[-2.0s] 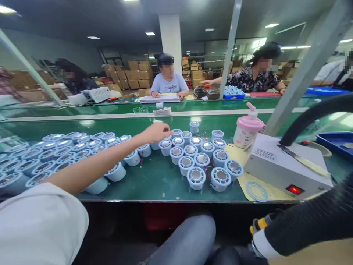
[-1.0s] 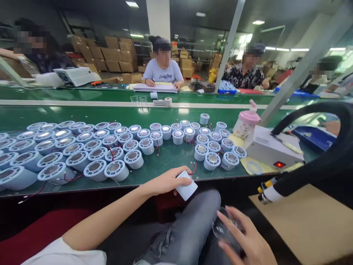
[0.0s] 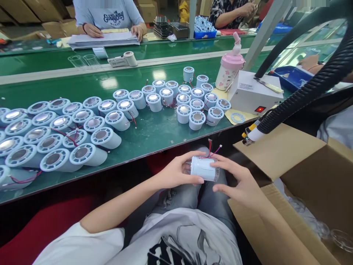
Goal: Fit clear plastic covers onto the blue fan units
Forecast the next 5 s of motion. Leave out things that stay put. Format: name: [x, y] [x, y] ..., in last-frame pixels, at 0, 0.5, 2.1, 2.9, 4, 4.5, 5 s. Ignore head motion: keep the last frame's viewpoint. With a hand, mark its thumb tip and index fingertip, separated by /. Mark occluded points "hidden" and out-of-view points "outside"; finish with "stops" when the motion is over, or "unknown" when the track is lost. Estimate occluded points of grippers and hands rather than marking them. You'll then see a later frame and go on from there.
blue fan unit: [204, 169] [208, 179] [190, 168] [181, 174] hidden hidden hidden
clear plastic cover: [211, 170] [213, 181] [215, 175] [205, 179] [156, 193] [155, 195] [184, 192]
blue fan unit: [106, 138] [106, 138] [106, 138] [106, 138] [106, 138] [119, 144] [161, 165]
left hand: [205, 184]/[207, 155] [204, 201]/[214, 163] [200, 167]/[196, 157] [174, 164]/[181, 164] outside [116, 143]/[105, 149] [138, 159]/[155, 165]
right hand: [213, 184]/[211, 167] [217, 193]/[215, 171] [220, 181]/[218, 163] [209, 181]/[206, 166] [159, 189]/[160, 189] [156, 192]/[155, 196] [187, 195]/[182, 184]

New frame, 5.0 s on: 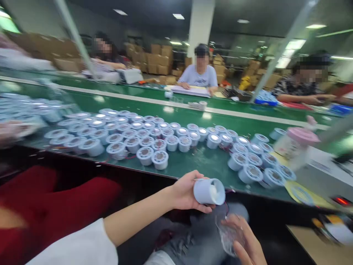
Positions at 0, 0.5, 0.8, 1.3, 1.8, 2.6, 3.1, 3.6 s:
clear plastic cover: [229, 236] [268, 244] [259, 252] [250, 245] [253, 243] [257, 247] [258, 250] [259, 250]
blue fan unit: [208, 191] [227, 221] [234, 228] [239, 238] [244, 239] [246, 243] stops
left hand: [210, 176]/[216, 189] [236, 203]/[240, 222] [251, 239]/[248, 229] [239, 260]/[252, 231] [240, 259]/[254, 220] [240, 264]/[260, 227] [238, 264]/[260, 227] [244, 262]/[260, 228]
right hand: [235, 240]/[227, 225] [255, 247]/[256, 218] [245, 256]/[246, 254] [259, 241]/[264, 260] outside/[259, 241] [265, 251]/[258, 238] [267, 234]/[254, 246] [267, 234]/[245, 262]

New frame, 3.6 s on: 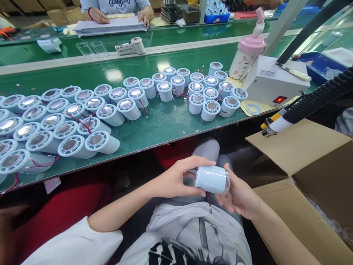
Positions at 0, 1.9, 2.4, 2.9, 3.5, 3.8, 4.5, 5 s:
blue fan unit: [103, 142] hidden [99, 151] [168, 161] [206, 160] [211, 164] [236, 143] [232, 142]
clear plastic cover: hidden hidden hidden hidden [221, 165] [221, 163] [246, 144] [242, 143]

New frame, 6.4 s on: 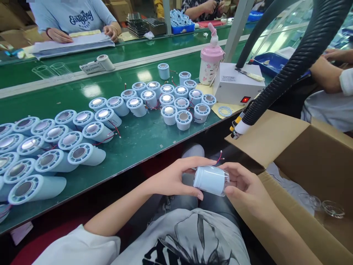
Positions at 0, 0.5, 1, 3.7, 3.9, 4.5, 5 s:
blue fan unit: [210, 180] [208, 182] [211, 171] hidden hidden hidden hidden
clear plastic cover: [217, 182] [215, 184] [217, 174] hidden hidden hidden hidden
blue fan unit: hidden hidden hidden hidden hidden [210, 171] [201, 176]
clear plastic cover: hidden hidden hidden hidden hidden [299, 180] [219, 180]
left hand: [203, 204]/[218, 164] [201, 207]/[216, 166] [207, 189]/[216, 153] unknown
right hand: [224, 188]/[220, 170] [222, 171]/[215, 176] [222, 160]/[213, 169] unknown

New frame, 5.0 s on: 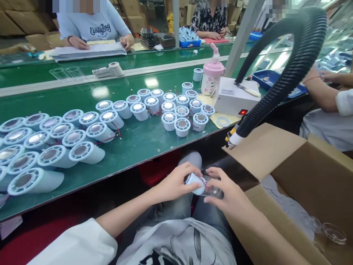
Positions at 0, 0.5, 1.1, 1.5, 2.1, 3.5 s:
blue fan unit: [195, 183] [190, 186] [198, 185] [196, 187] [195, 190] [192, 189]
clear plastic cover: [213, 190] [208, 184] [205, 187] [202, 189] [201, 191] [199, 191]
left hand: [203, 187]/[204, 179] [198, 186]/[201, 184] [199, 203]/[206, 175] [194, 205]/[202, 171] [189, 216]/[201, 174] [190, 208]/[196, 176]
right hand: [210, 192]/[206, 191] [204, 189]/[200, 185] [209, 178]/[212, 188] [208, 204]/[205, 187] [206, 200]/[205, 180] [210, 202]/[204, 176]

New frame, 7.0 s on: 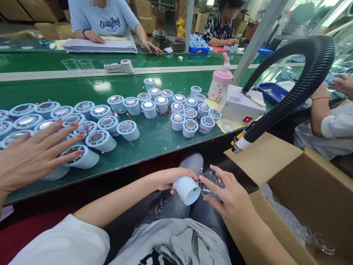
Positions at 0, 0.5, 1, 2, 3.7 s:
blue fan unit: [186, 190] [194, 182] [198, 183] [228, 157] hidden
clear plastic cover: [212, 186] [205, 187] [204, 184] [233, 161] hidden
left hand: [198, 177]/[200, 186] [201, 196]/[201, 173] [199, 193]/[207, 172] [232, 154]/[236, 149] [201, 164]/[197, 172]
right hand: [209, 192]/[200, 178] [200, 193]/[204, 194] [209, 186]/[207, 187] [231, 165]/[236, 159] unknown

